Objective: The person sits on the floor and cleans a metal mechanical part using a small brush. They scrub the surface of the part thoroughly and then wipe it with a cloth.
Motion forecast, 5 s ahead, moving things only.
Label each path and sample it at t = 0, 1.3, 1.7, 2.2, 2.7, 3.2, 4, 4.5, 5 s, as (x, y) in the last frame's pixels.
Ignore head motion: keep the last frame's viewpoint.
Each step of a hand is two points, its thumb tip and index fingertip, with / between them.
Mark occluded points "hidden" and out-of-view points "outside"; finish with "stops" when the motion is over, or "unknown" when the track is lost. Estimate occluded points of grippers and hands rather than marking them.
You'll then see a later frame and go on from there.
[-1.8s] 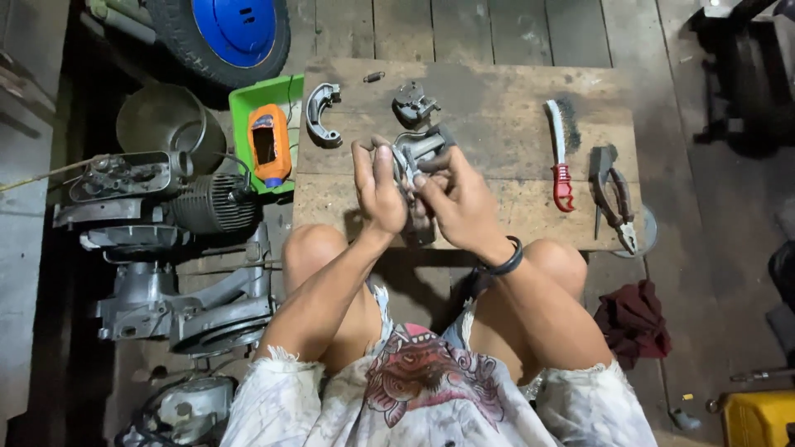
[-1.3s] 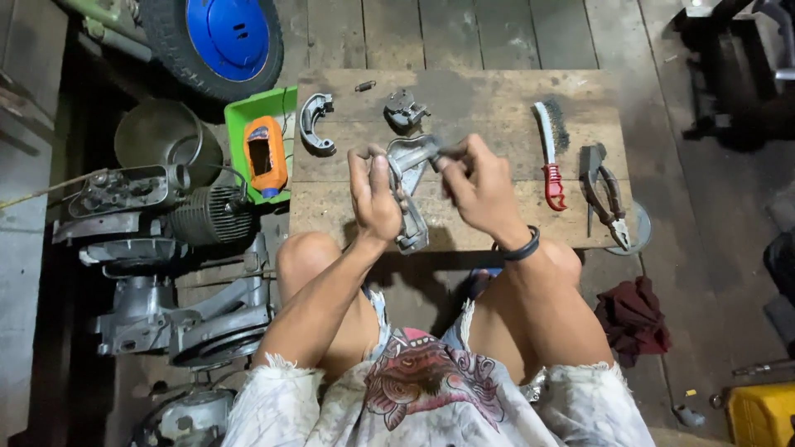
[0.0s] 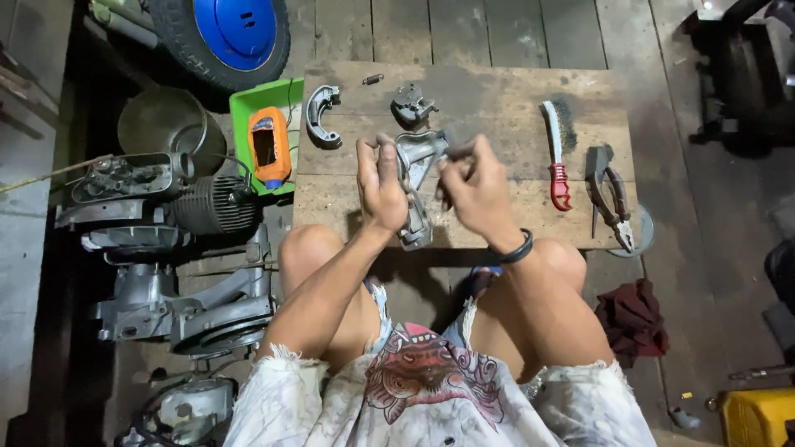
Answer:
small thin metal cleaning tool: (447, 156) (446, 153) (445, 153) (440, 154) (437, 161) (454, 148) (441, 151) (429, 160) (437, 158)
right hand: (443, 164)/(447, 156) (448, 156)/(452, 148) (448, 154)/(451, 150) (442, 156)/(445, 157) (432, 163)/(435, 162) (465, 150)/(466, 153) (440, 153)/(442, 153) (432, 160)/(432, 159) (436, 159)/(440, 158)

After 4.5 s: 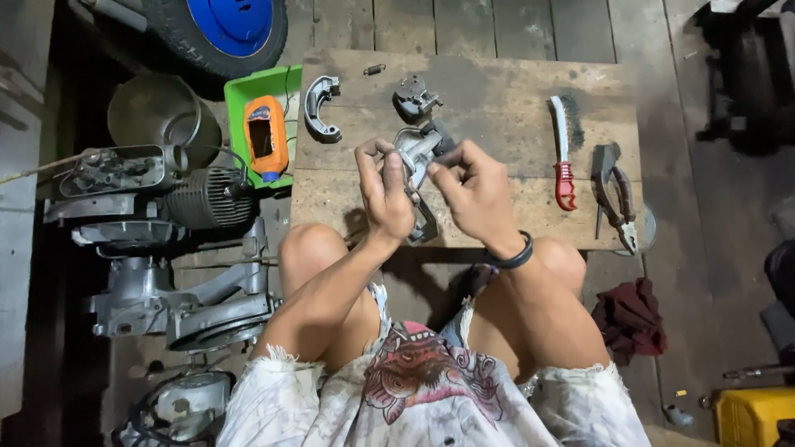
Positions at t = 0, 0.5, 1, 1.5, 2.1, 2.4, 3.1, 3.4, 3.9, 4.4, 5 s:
small thin metal cleaning tool: (432, 161) (441, 160) (446, 146) (449, 151) (449, 154) (442, 152) (426, 149) (418, 149) hidden hidden (429, 142)
left hand: (387, 155)/(392, 149) (390, 157)/(395, 148) (389, 156)/(394, 149) (396, 154)/(399, 149) (398, 153)/(402, 148) (400, 153)/(401, 148) (352, 126)/(366, 136) (362, 125)/(378, 142) (374, 134)/(389, 151) stops
right hand: (436, 161)/(436, 160) (440, 160)/(444, 159) (453, 148)/(455, 150) (450, 158)/(452, 157) (446, 164)/(458, 169) (443, 167)/(451, 169) (428, 147)/(428, 143) (421, 149)/(419, 145) (422, 157)/(420, 152) (423, 162)/(435, 166) (440, 149)/(444, 148)

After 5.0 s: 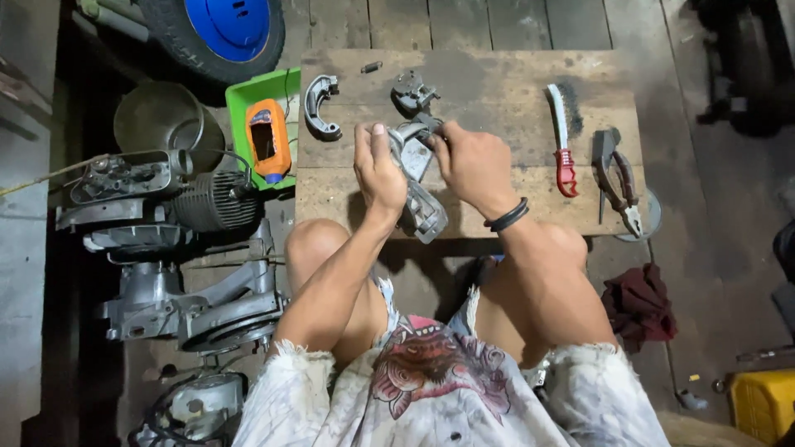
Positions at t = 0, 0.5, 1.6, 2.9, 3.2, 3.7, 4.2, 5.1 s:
gray metal brake pedal assembly: (414, 173) (417, 175) (466, 182) (455, 178) (455, 177) (449, 175) (455, 176) (456, 178)
small thin metal cleaning tool: (427, 135) hidden (478, 143) (469, 137) stops
left hand: (378, 129)/(389, 144) (389, 131)/(399, 145) (448, 117)/(454, 129) (435, 120)/(444, 130) (432, 121)/(441, 131) (430, 120)/(441, 126) (435, 121)/(444, 135) (430, 126)/(438, 135)
right hand: (439, 141)/(443, 140) (432, 149)/(441, 150) (479, 151)/(488, 155) (481, 143)/(488, 145) (472, 148)/(478, 149) (457, 153)/(466, 153) (474, 145)/(488, 152) (477, 144)/(485, 154)

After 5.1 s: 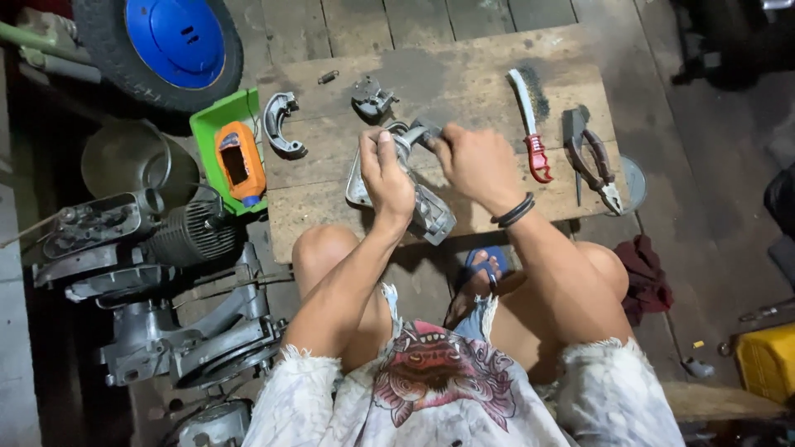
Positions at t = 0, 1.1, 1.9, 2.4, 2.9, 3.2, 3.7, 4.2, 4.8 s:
left hand: (384, 137)/(395, 144) (376, 134)/(387, 141) (385, 140)/(395, 145) (388, 138)/(395, 145) (378, 135)/(386, 141) (384, 131)/(394, 139) (387, 130)/(398, 140) (386, 132)/(396, 139) (399, 145)/(408, 149)
right hand: (437, 146)/(448, 155) (426, 140)/(442, 149) (436, 145)/(448, 164) (435, 146)/(451, 158) (417, 161)/(435, 167) (426, 157)/(439, 163) (435, 151)/(447, 157) (428, 149)/(443, 162) (442, 148)/(453, 169)

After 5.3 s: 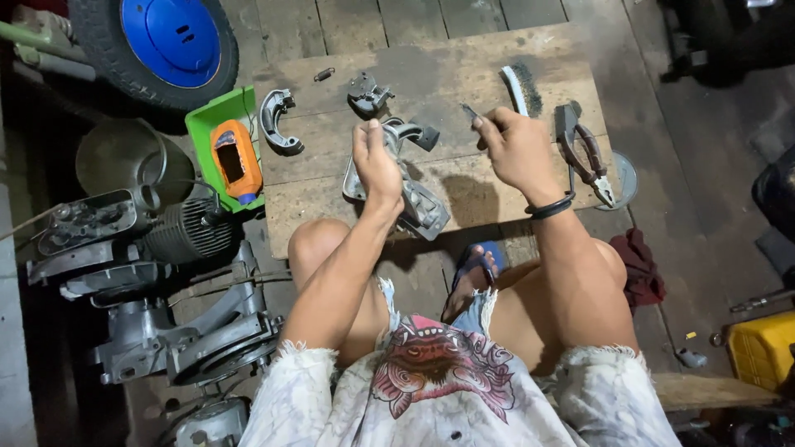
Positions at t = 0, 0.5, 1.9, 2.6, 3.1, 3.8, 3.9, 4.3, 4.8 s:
small thin metal cleaning tool: (472, 115) (442, 140) hidden (420, 133) (421, 132) (422, 132) (422, 132) (421, 137) (419, 144)
right hand: (478, 122)/(478, 135) (445, 146)/(448, 145) (420, 139)/(432, 149) (425, 134)/(435, 140) (407, 141)/(411, 148) (407, 143)/(409, 146) (422, 132)/(427, 136) (419, 149)/(417, 144) (423, 149)/(423, 147)

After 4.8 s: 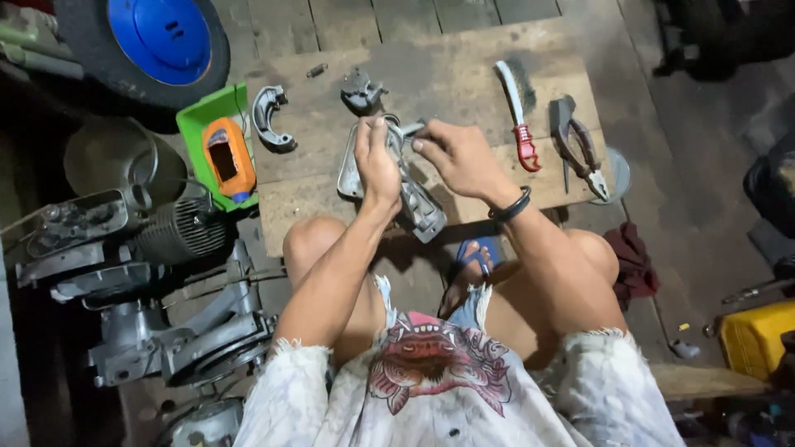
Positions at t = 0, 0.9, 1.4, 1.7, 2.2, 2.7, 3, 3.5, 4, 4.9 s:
gray metal brake pedal assembly: (409, 181) (396, 184) (438, 182) (468, 234) (446, 211) (426, 195) (399, 196) (394, 198) (424, 160) (407, 138)
small thin metal cleaning tool: (414, 140) (455, 117) (531, 68) (453, 109) (454, 90) (480, 65) (484, 87) (426, 124) (474, 118) (459, 113)
left hand: (380, 120)/(387, 131) (374, 121)/(391, 130) (445, 189)/(428, 177) (483, 256)/(458, 236) (456, 224)/(444, 208) (419, 192)/(415, 178) (374, 137)/(383, 125) (371, 126)/(387, 154) (428, 165)/(398, 147) (412, 174)/(390, 140)
right hand: (418, 145)/(417, 144) (470, 120)/(455, 130) (544, 61)/(534, 68) (462, 105)/(465, 118) (469, 87)/(456, 97) (490, 68)/(486, 67) (490, 91)/(489, 101) (428, 130)/(425, 138) (474, 122)/(480, 121) (457, 113)/(457, 117)

